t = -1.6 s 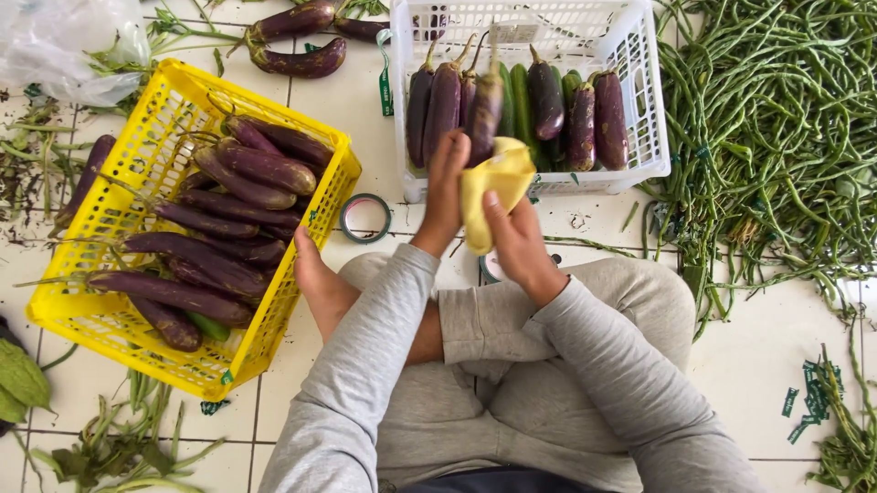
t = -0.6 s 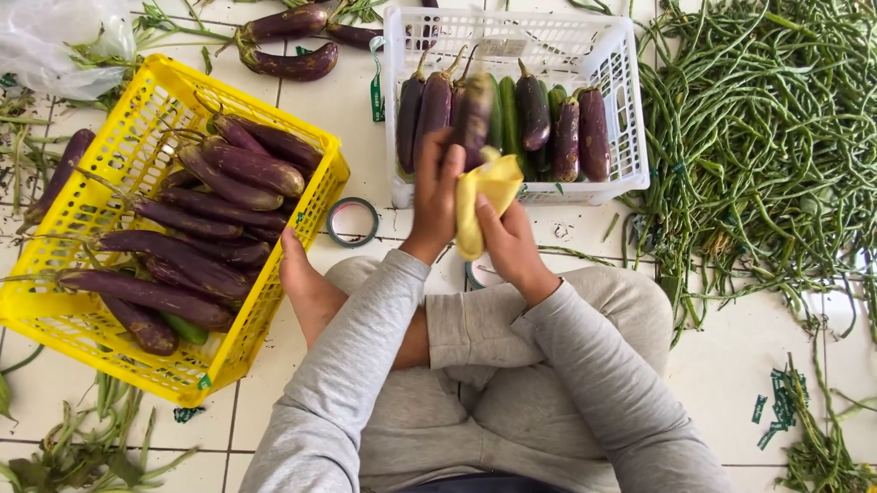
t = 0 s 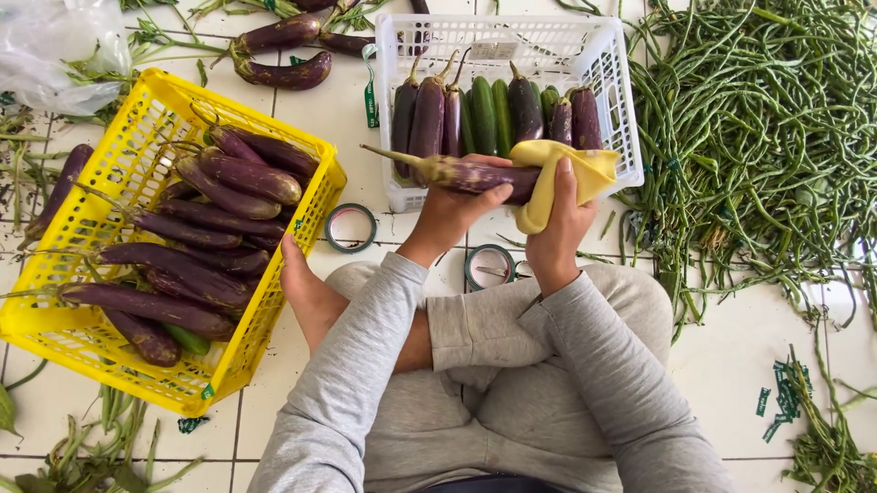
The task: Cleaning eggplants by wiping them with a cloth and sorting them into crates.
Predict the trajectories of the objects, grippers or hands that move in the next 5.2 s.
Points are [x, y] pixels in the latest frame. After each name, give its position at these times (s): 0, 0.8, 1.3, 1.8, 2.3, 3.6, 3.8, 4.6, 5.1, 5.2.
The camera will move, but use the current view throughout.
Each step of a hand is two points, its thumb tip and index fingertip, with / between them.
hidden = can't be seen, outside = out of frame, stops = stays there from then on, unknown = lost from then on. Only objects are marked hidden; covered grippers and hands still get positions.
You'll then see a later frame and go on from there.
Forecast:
long purple eggplant: [480, 178] [473, 177] [486, 178] [443, 160] [451, 163] [457, 170] [457, 172] [469, 176] [459, 148] [454, 148]
yellow cloth: [559, 178] [557, 163] [570, 163] [565, 197] [558, 191] [533, 214] [526, 215] [567, 191] [483, 198] [479, 199]
left hand: [513, 197]/[511, 171] [507, 182]/[503, 158] [517, 206]/[508, 163] [441, 152]/[461, 150] [464, 155]/[475, 154] [468, 159]/[485, 153] [469, 161]/[484, 154] [483, 167]/[495, 157] [451, 152]/[463, 153] [445, 150]/[456, 151]
right hand: [568, 161]/[566, 164] [558, 159]/[561, 163] [576, 141]/[573, 143] [607, 145]/[591, 100] [574, 162]/[603, 108] [552, 169]/[554, 129] [538, 180]/[563, 135] [634, 170]/[610, 154] [472, 195]/[474, 189] [468, 196]/[471, 192]

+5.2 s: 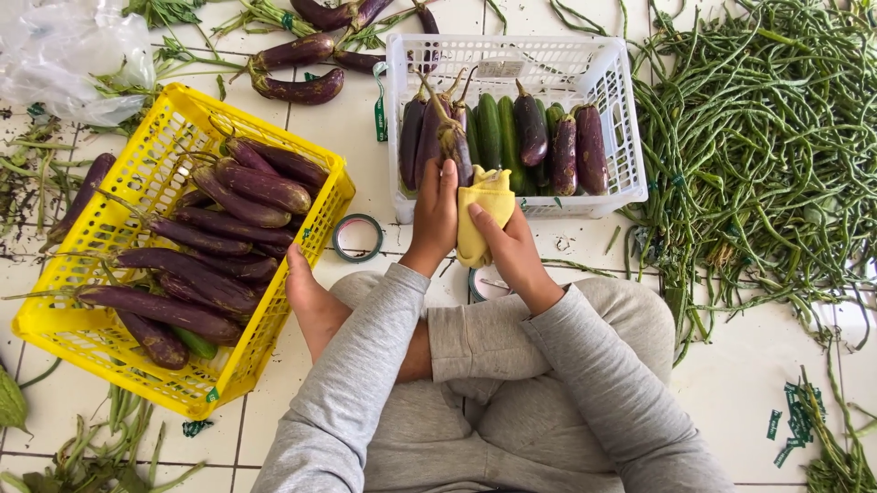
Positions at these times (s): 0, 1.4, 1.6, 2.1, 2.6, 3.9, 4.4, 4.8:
long purple eggplant: [459, 162] [480, 166] [482, 174] [484, 172] [482, 175] [434, 243] [474, 363] [489, 381]
yellow cloth: [484, 211] [540, 207] [547, 214] [521, 229] [546, 180] [524, 235] [596, 376] [631, 486]
left hand: [451, 164]/[461, 165] [525, 210]/[497, 158] [500, 189]/[486, 153] [517, 193]/[494, 144] [480, 174]/[489, 158] [426, 242]/[439, 230] [461, 365]/[470, 331] [482, 391]/[483, 355]
right hand: [473, 208]/[476, 204] [560, 179]/[541, 177] [535, 197]/[556, 190] [533, 188]/[515, 189] [584, 174]/[562, 161] [544, 219]/[535, 207] [614, 359]/[608, 348] [648, 471]/[640, 465]

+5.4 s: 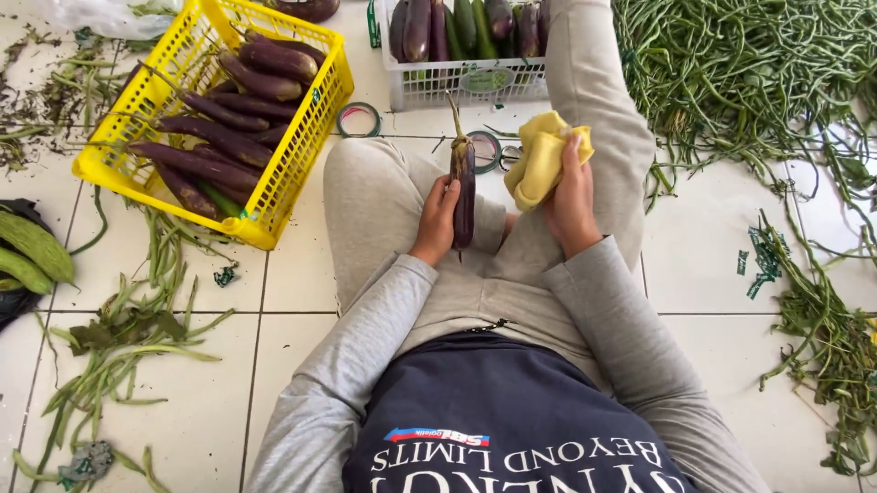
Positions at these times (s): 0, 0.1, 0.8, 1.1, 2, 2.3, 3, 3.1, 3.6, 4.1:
long purple eggplant: [463, 192] [462, 189] [454, 186] [455, 185] [458, 187] [461, 183] [464, 176] [475, 176] [488, 176] [500, 186]
yellow cloth: [543, 159] [530, 172] [531, 176] [521, 151] [513, 161] [509, 165] [504, 156] [507, 154] [518, 138] [528, 152]
left hand: [453, 181]/[465, 179] [453, 179]/[463, 177] [446, 178]/[454, 173] [449, 177]/[455, 173] [452, 178]/[458, 175] [459, 175]/[462, 172] [458, 166]/[461, 162] [471, 167]/[469, 157] [491, 179]/[486, 150] [503, 187]/[503, 159]
right hand: [579, 135]/[555, 138] [566, 140]/[545, 144] [531, 172]/[543, 154] [530, 163]/[538, 141] [520, 165]/[530, 148] [518, 164]/[526, 146] [539, 143]/[521, 132] [537, 144]/[506, 128] [501, 165]/[515, 136] [521, 162]/[526, 140]

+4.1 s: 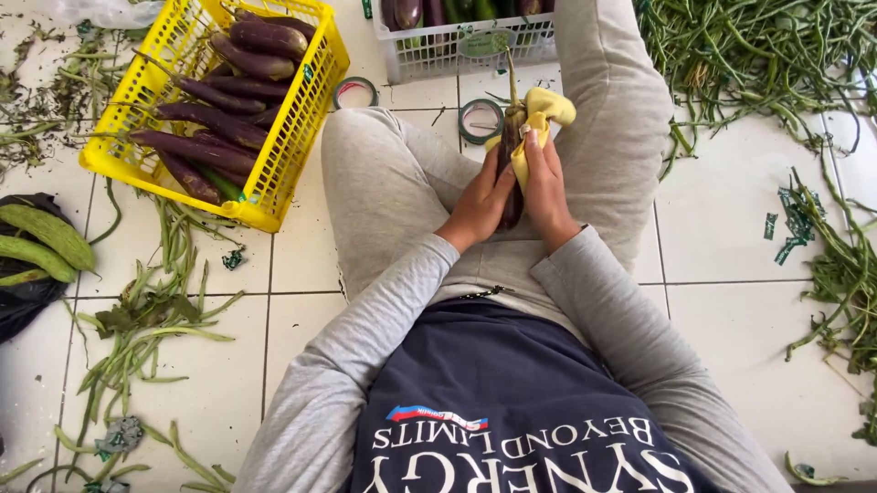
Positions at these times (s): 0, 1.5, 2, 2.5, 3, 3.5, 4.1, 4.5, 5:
long purple eggplant: [510, 164] [470, 191] [459, 161] [471, 174] [485, 189] [458, 166] [487, 142] [521, 150] [541, 137]
yellow cloth: [539, 126] [460, 167] [434, 180] [451, 170] [499, 143] [495, 154] [511, 173] [553, 147] [567, 147]
left hand: [513, 164]/[512, 136] [479, 174]/[494, 167] [464, 176]/[478, 167] [468, 175]/[482, 169] [482, 170]/[487, 156] [452, 167]/[446, 143] [480, 155]/[476, 130] [522, 145]/[507, 128] [542, 153]/[529, 131]
right hand: [531, 138]/[537, 114] [464, 192]/[472, 143] [450, 221]/[450, 174] [455, 210]/[462, 166] [496, 164]/[504, 146] [485, 150]/[490, 152] [491, 170]/[494, 164] [542, 143]/[548, 131] [544, 163]/[547, 145]

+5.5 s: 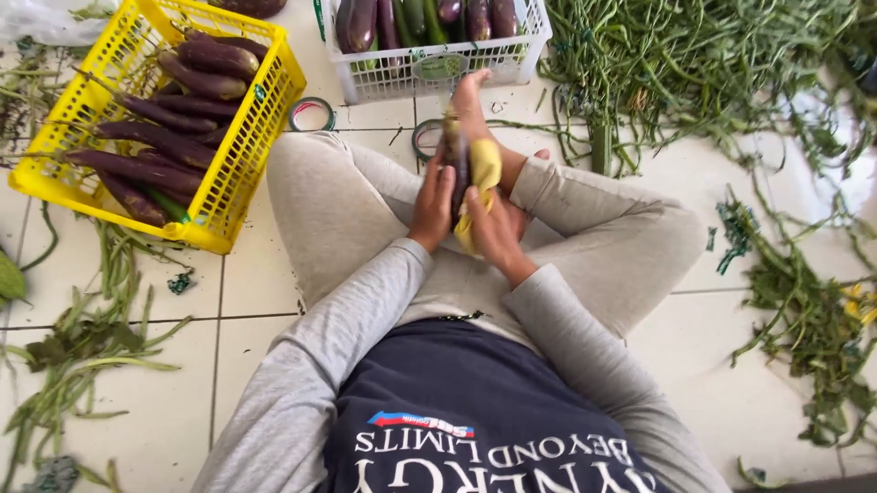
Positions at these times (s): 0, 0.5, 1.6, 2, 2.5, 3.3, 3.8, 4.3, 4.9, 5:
long purple eggplant: [455, 167] [444, 160] [443, 154] [456, 164] [438, 153] [467, 192] [452, 182] [407, 166] [393, 154] [391, 148]
yellow cloth: [480, 182] [474, 183] [472, 190] [531, 119] [472, 158] [503, 168] [483, 175] [436, 186] [430, 191] [438, 191]
left hand: [452, 168]/[449, 147] [438, 157]/[434, 140] [439, 145]/[431, 133] [444, 153]/[447, 141] [439, 153]/[427, 140] [479, 185]/[477, 168] [461, 172]/[461, 160] [394, 151]/[405, 149] [385, 152]/[358, 143] [391, 151]/[353, 144]
right hand: [473, 193]/[470, 191] [460, 202]/[451, 200] [463, 196]/[450, 200] [562, 125]/[556, 108] [455, 167]/[462, 156] [503, 147]/[502, 150] [456, 169]/[461, 179] [421, 208]/[424, 202] [420, 209]/[421, 210] [428, 200]/[427, 197]

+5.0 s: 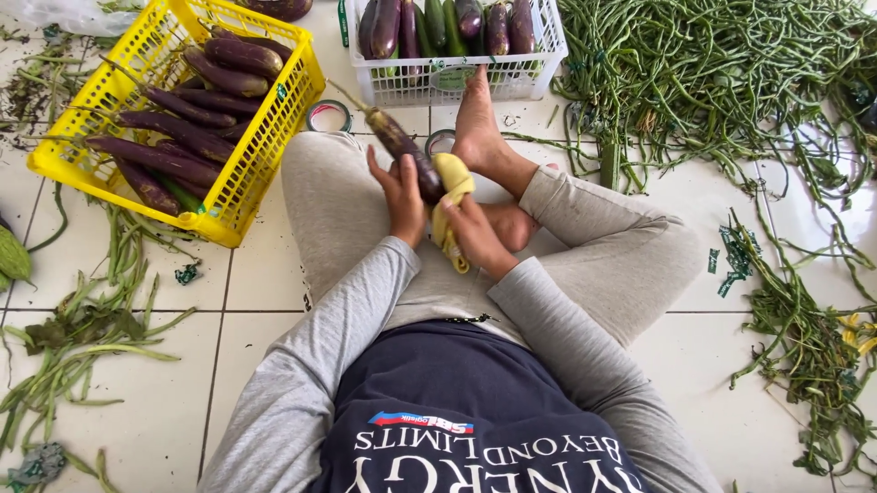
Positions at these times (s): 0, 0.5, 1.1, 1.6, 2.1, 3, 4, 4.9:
long purple eggplant: [407, 155] [451, 180] [454, 193] [450, 195] [456, 199] [465, 152] [439, 170] [470, 210]
yellow cloth: [451, 197] [514, 169] [507, 179] [501, 176] [495, 188] [506, 186] [507, 188] [482, 165]
left hand: [407, 157]/[369, 149] [463, 176]/[461, 164] [483, 195]/[478, 171] [492, 203]/[484, 173] [491, 213]/[478, 181] [511, 167]/[487, 163] [451, 167]/[428, 143] [464, 180]/[465, 157]
right hand: [441, 205]/[440, 203] [509, 177]/[508, 161] [509, 173]/[498, 175] [498, 173]/[488, 180] [512, 173]/[495, 175] [535, 181]/[507, 173] [521, 165]/[512, 175] [480, 177]/[494, 177]

